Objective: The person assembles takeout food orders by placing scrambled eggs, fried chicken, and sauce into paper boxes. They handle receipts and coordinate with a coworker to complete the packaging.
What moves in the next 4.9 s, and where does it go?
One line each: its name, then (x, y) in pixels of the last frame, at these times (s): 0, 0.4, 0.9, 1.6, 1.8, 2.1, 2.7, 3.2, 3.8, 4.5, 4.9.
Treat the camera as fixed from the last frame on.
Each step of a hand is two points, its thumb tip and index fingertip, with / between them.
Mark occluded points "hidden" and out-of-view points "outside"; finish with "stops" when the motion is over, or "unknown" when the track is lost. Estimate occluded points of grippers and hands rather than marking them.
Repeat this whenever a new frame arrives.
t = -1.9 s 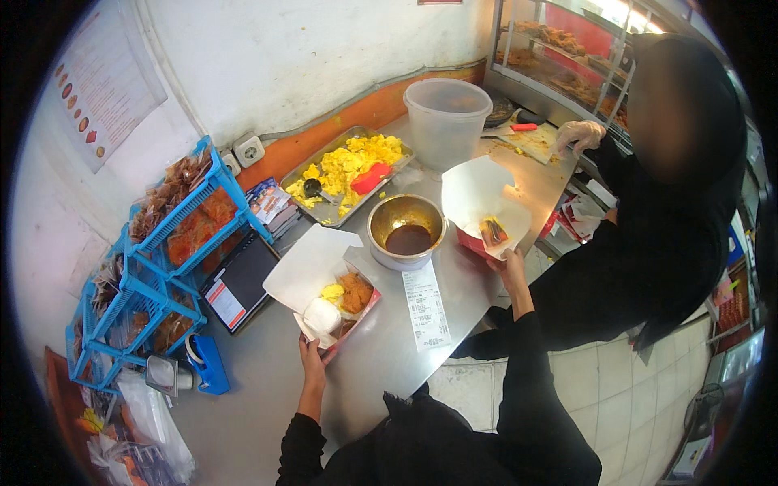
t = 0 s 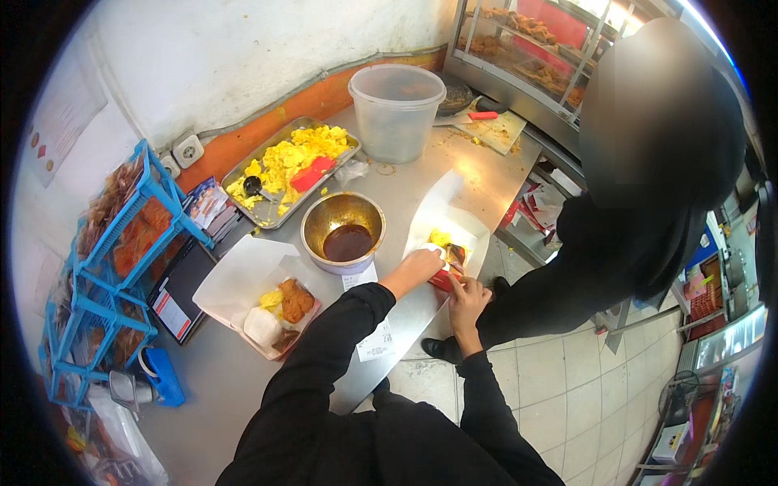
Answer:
white and red paper takeout box: (446, 241) (443, 233) (444, 233) (415, 290) (351, 334) (312, 343) (314, 343) (322, 339) (327, 354) stops
long printed paper receipt: (371, 326) (371, 326) (371, 326) (371, 326) (371, 326) (371, 326) (371, 326) (371, 326) (365, 331) (364, 318) (379, 340)
left hand: (435, 266)/(432, 266) (436, 267)/(437, 267) (438, 272)/(435, 273) (389, 348)/(392, 343) (327, 392)/(333, 385) (304, 400)/(294, 381) (331, 391)/(292, 373) (334, 393)/(290, 374) (292, 377)/(303, 366) (300, 381)/(295, 365) (298, 379)/(283, 363)
right hand: (455, 290)/(450, 275) (457, 275)/(449, 271) (446, 279)/(448, 275) (448, 311)/(466, 282) (389, 361)/(415, 323) (346, 369)/(372, 337) (397, 365)/(393, 357) (386, 359)/(383, 349) (394, 334)/(402, 314) (405, 315)/(402, 309) (421, 330)/(415, 320)

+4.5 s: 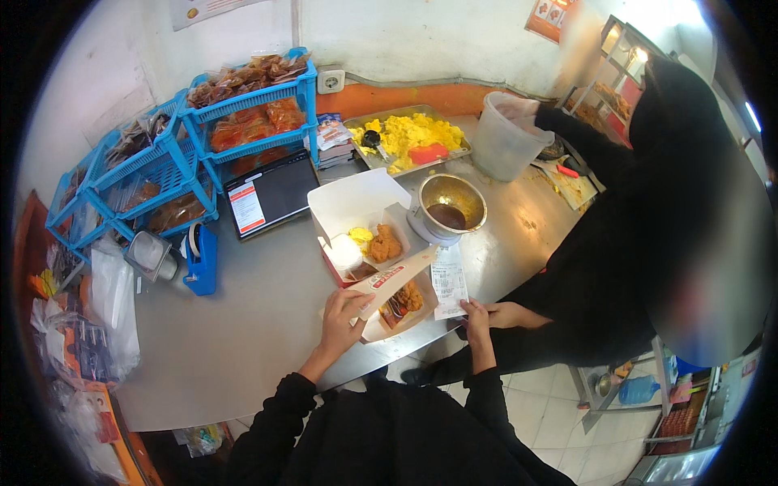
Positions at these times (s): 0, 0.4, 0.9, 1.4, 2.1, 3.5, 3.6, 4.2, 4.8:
long printed paper receipt: (449, 279) (466, 295) (472, 326) (399, 327) (299, 373) (247, 405) (245, 404) (254, 370) (279, 282)
left hand: (362, 316)/(371, 297) (364, 312)/(360, 291) (411, 325)/(407, 288) (366, 273)/(341, 236) (286, 297)/(290, 274) (240, 325)/(243, 304) (241, 324)/(245, 304) (263, 322)/(276, 304) (245, 255)/(267, 249)
right hand: (460, 301)/(457, 296) (474, 316)/(469, 307) (469, 340)/(461, 326) (421, 372)/(409, 359) (383, 390)/(372, 378) (343, 390)/(330, 394) (338, 393)/(326, 397) (336, 381)/(328, 388) (472, 235)/(469, 240)

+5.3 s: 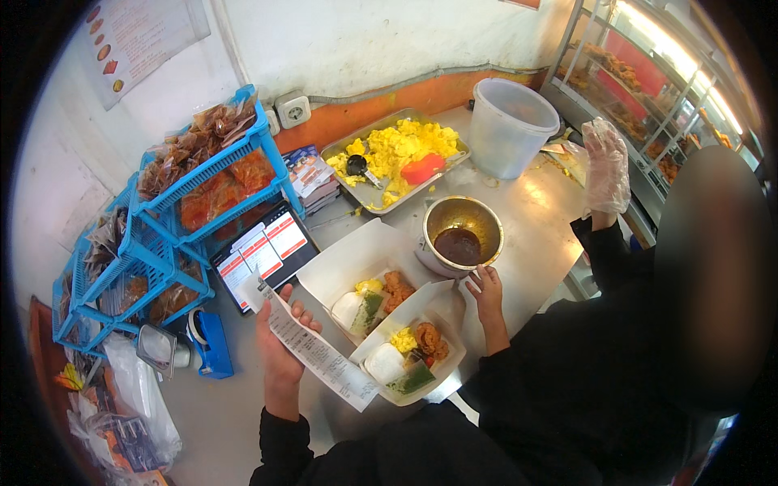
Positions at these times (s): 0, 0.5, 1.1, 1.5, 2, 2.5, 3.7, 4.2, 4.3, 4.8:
long printed paper receipt: (311, 346) (327, 332) (323, 335) (323, 330) (342, 324) (344, 323) (310, 366) (304, 360) (306, 362) (295, 374)
steel sauce bowl: (463, 233) (463, 233) (461, 232) (461, 232) (461, 232) (461, 232) (454, 232) (472, 224) (472, 223) (485, 218)
white digital kitchen scale: (444, 265) (441, 266) (439, 262) (439, 262) (439, 262) (439, 262) (430, 263) (452, 255) (452, 255) (465, 247)
left hand: (264, 300)/(290, 288) (279, 277)/(309, 267) (271, 279)/(299, 272) (283, 275)/(310, 271) (305, 265)/(331, 262) (311, 263)/(337, 260) (258, 306)/(287, 300) (254, 306)/(282, 300) (255, 307)/(283, 301) (246, 321)/(272, 313)
right hand: (481, 265)/(478, 268) (480, 268)/(477, 268) (453, 287)/(460, 278) (450, 289)/(456, 281) (449, 291)/(454, 283) (448, 291)/(453, 284) (425, 286)/(426, 268) (443, 281)/(444, 265) (443, 280)/(445, 266) (450, 271)/(456, 252)

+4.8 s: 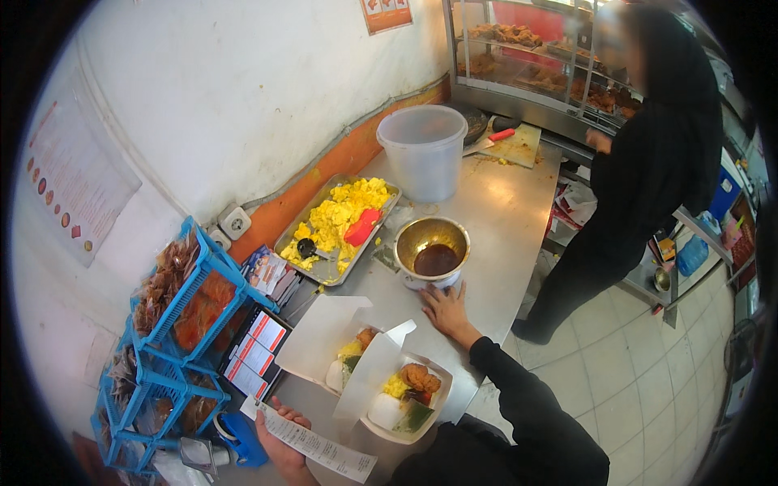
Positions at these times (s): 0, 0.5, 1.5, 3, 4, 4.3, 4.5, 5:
long printed paper receipt: (309, 442) (306, 442) (291, 434) (296, 446) (320, 449) stops
steel sauce bowl: (432, 249) (452, 229) (474, 202) stops
white digital kitchen scale: (427, 282) (449, 260) (471, 236) stops
left hand: (255, 411)/(272, 399) (252, 411)/(267, 399) (246, 410)/(257, 407) (246, 418)/(258, 406) (280, 432)/(294, 419) stops
right hand: (424, 308)/(422, 289) (429, 283)/(438, 266) (474, 253)/(484, 242) (497, 279)/(499, 269) (497, 274)/(504, 267) stops

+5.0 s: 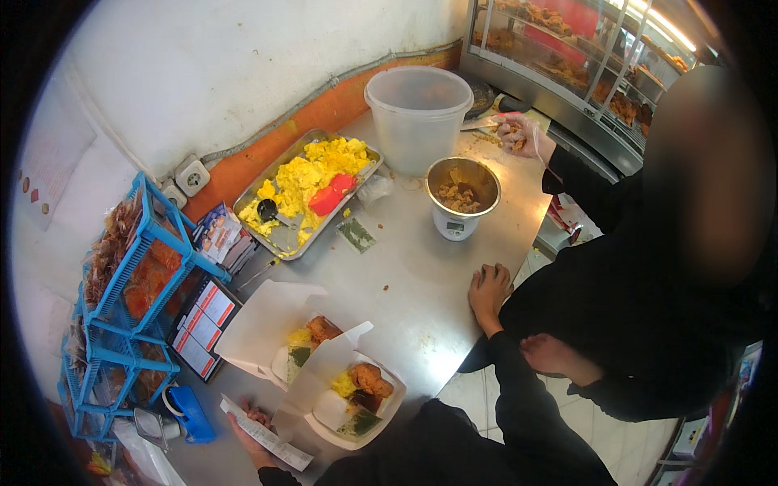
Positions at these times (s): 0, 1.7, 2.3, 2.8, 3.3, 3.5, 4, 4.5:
right hand: (477, 275)/(486, 268) (475, 276)/(485, 268) (475, 274)/(483, 265) (483, 250)/(486, 250) (500, 233)/(514, 226) (505, 251)/(522, 246) stops

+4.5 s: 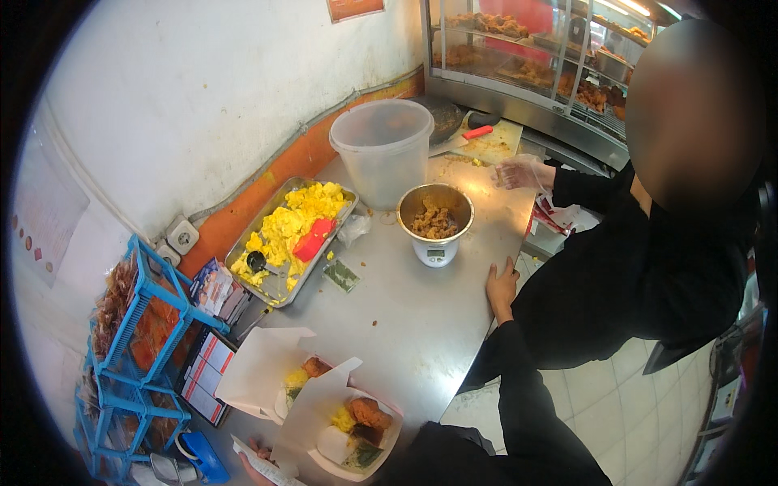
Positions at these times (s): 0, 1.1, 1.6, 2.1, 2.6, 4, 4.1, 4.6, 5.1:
long printed paper receipt: (266, 467) (265, 468) (271, 469) (278, 470) (284, 470) (287, 462) (270, 450) (195, 386) (226, 467)
left hand: (240, 452)/(255, 437) (239, 451)/(255, 437) (245, 417)/(262, 406) (245, 416)/(262, 405) (247, 450)/(261, 440) (252, 437)/(264, 428) (246, 424)/(250, 420) (203, 398)/(189, 390) (221, 416)/(213, 407)
right hand: (493, 265)/(511, 257) (494, 267)/(512, 257) (495, 274)/(512, 264) (497, 276)/(513, 263) (503, 259)/(517, 249) (503, 250)/(518, 240) (503, 252)/(518, 242) stops

